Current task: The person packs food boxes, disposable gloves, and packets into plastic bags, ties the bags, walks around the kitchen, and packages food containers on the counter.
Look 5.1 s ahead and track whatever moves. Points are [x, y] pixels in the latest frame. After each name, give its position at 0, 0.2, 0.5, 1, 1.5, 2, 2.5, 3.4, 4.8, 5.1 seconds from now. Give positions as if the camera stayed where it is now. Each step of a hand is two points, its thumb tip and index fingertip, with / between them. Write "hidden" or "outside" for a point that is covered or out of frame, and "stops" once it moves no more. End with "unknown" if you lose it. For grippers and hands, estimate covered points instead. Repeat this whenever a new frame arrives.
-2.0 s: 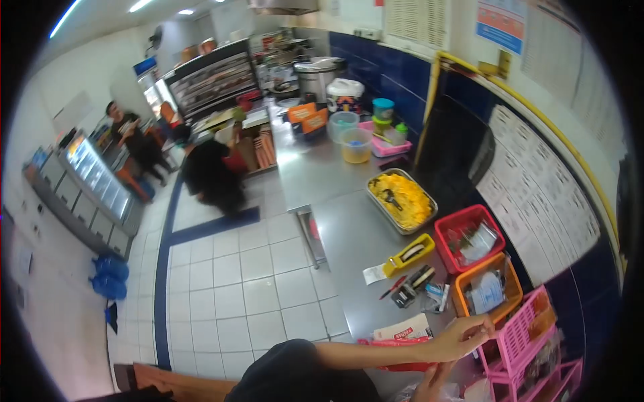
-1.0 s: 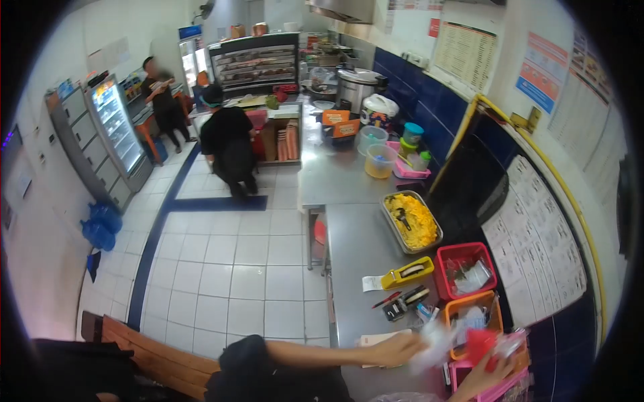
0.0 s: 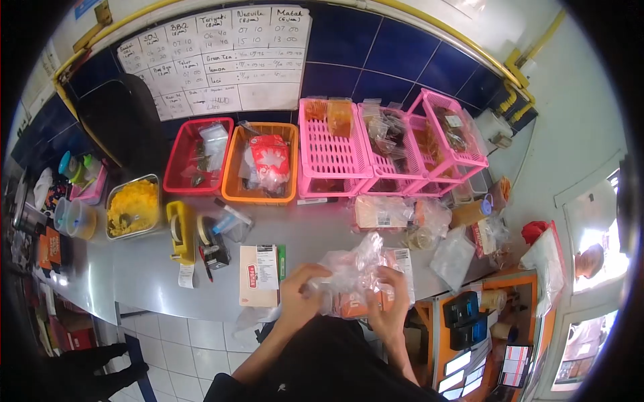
clear disposable glove: [347, 266] [311, 260] [212, 289] [239, 320] [293, 344] [321, 320] [267, 356] [191, 309] [278, 240] [263, 276]
left hand: [322, 288]/[329, 275] [293, 276]/[295, 268] [182, 292]/[192, 290] [232, 322]/[228, 324] [274, 346]/[276, 336] [315, 342]/[310, 330] [247, 369]/[254, 358] [197, 326]/[195, 319] [277, 252]/[278, 246] [248, 281]/[251, 265]
right hand: [368, 290]/[382, 272] [375, 279]/[391, 267] [388, 277]/[392, 263] [389, 268]/[401, 246] [319, 339]/[312, 330] [333, 301]/[332, 283] [291, 355]/[283, 354] [215, 316]/[218, 316] [287, 252]/[293, 241] [297, 293]/[298, 284]

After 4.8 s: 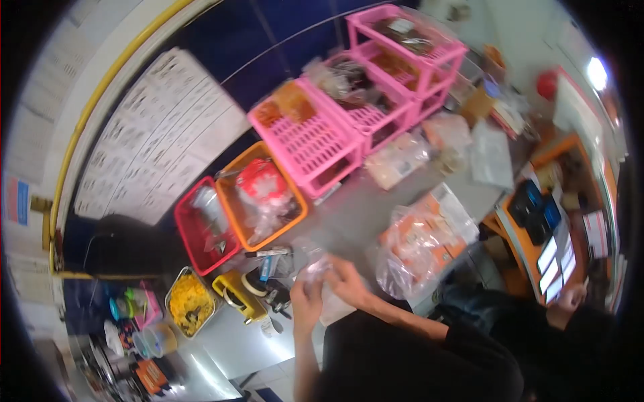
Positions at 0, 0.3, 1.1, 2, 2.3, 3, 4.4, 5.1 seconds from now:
clear disposable glove: [313, 266] [320, 309] [414, 259] hidden hidden hidden hidden hidden
clear bag with orange food boxes: [425, 239] [425, 239] [441, 249] [440, 228] [450, 237] [446, 237] [428, 233] [431, 237]
left hand: [319, 277]/[317, 270] [312, 314]/[306, 300] [433, 313]/[430, 289] [482, 218]/[481, 212] [447, 254]/[423, 262] [440, 253]/[425, 235] [441, 250]/[421, 240] [428, 230]/[416, 224]
right hand: [328, 272]/[327, 259] [354, 313]/[352, 305] [457, 232]/[464, 216] [553, 184]/[541, 170] [551, 168]/[542, 158] [507, 256]/[503, 243] [424, 231]/[417, 219] [464, 245]/[456, 234]

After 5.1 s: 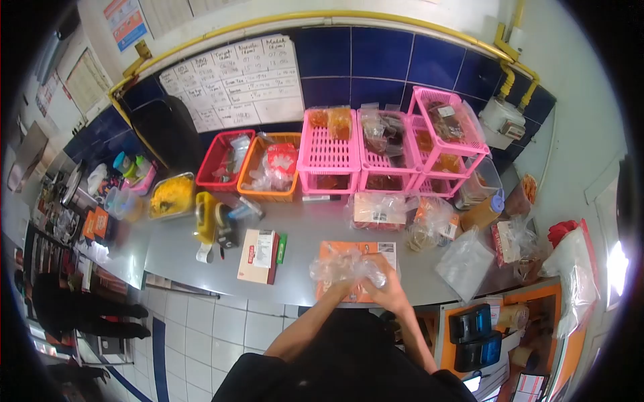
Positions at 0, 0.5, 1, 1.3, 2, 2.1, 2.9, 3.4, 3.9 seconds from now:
clear bag with orange food boxes: [357, 271] [363, 298] [344, 277] [331, 270] [315, 267] [314, 266] [312, 263] [300, 259] [316, 260]
left hand: [362, 269]/[356, 258] [360, 292]/[366, 282] [354, 282]/[353, 277] [340, 277]/[339, 272] [329, 260]/[330, 258] [327, 258]/[328, 257] [248, 216]/[249, 216] [239, 241]/[243, 234] [303, 251]/[301, 249]
right hand: [366, 276]/[365, 261] [319, 260]/[312, 258] [372, 281]/[377, 280] [345, 294]/[351, 288] [325, 278]/[332, 269] [322, 276]/[328, 266] [316, 261]/[327, 261] [306, 259]/[321, 252] [318, 265]/[337, 257]

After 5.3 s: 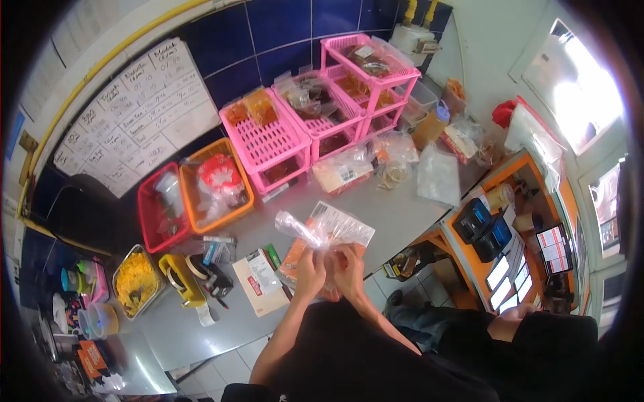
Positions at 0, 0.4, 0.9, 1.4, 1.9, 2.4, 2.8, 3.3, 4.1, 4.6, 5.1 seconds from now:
clear bag with orange food boxes: [326, 249] [327, 248] [326, 249] [326, 249] [325, 248] [326, 248] [326, 248] [327, 249] [326, 249] [319, 242] [306, 208]
right hand: [333, 254]/[334, 248] [328, 253]/[329, 248] [325, 248]/[326, 244] [327, 246]/[325, 243] [327, 246]/[326, 243] [327, 245]/[326, 243] [327, 245]/[325, 243] [325, 244]/[324, 245] [341, 254]/[337, 256] [437, 189]/[431, 191] [431, 169]/[433, 165]

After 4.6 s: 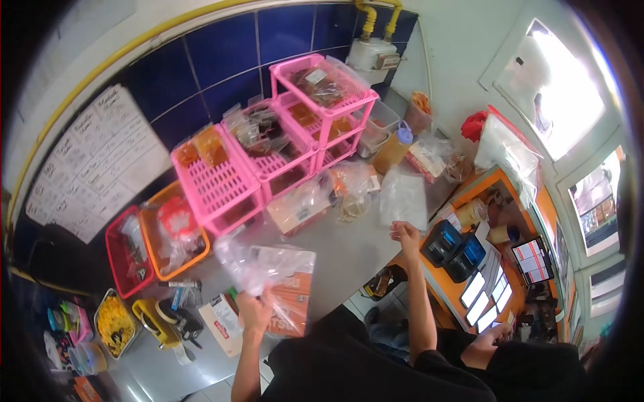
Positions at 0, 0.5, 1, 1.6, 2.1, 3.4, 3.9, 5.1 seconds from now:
clear bag with orange food boxes: [277, 286] [260, 252] stops
clear plastic bag: hidden hidden hidden hidden [469, 185] [281, 321] [266, 346] [272, 342]
stack of clear plastic bags: [404, 198] [402, 198] [405, 193] [420, 206] [404, 248] [392, 228] stops
left hand: [271, 286]/[265, 282] [290, 261]/[275, 257] [401, 220]/[399, 210] [423, 198]/[418, 199] [390, 206]/[385, 209] [292, 323]/[291, 320] [275, 347]/[279, 348] [276, 350]/[270, 360]
right hand: [399, 222]/[392, 224] [394, 195]/[397, 190] [405, 189]/[403, 186] [434, 184]/[433, 194] [507, 193]/[502, 184] [303, 313]/[308, 310] [273, 357]/[275, 347] [285, 339]/[287, 335]

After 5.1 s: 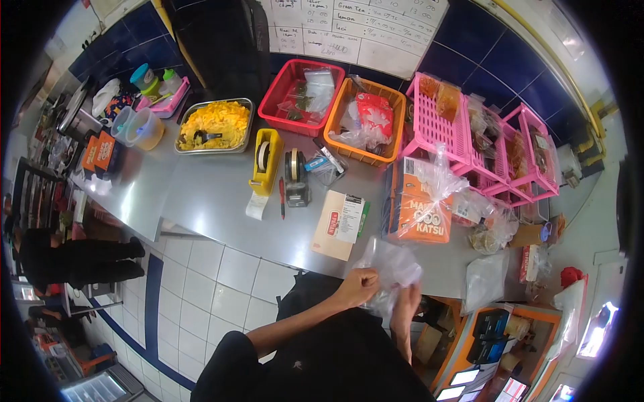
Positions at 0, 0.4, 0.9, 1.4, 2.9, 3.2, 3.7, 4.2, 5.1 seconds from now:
red and white pack of disposable gloves: [373, 118] [373, 118] [373, 118] [373, 118] [394, 113] [382, 124] [377, 115] [365, 121] [365, 121]
clear plastic bag: [387, 273] [396, 273] [398, 291] [396, 266] [391, 242] [380, 238] [391, 244] [389, 265] [392, 299]
clear disposable glove: hidden hidden hidden hidden [410, 148] [385, 167] [419, 207] [413, 222] hidden
left hand: [381, 282]/[366, 286] [368, 271]/[359, 276] [409, 297]/[392, 304] [360, 257]/[355, 255] [413, 160]/[409, 161] [396, 191]/[393, 194] [365, 74]/[364, 72] [406, 220]/[412, 207] [397, 284]/[396, 278]
right hand: [404, 280]/[404, 279] [420, 281]/[424, 283] [404, 284]/[401, 281] [427, 289]/[431, 300] [418, 237]/[421, 214] [408, 223]/[408, 208] [441, 238]/[437, 238] [432, 259]/[428, 258] [430, 321]/[419, 319]

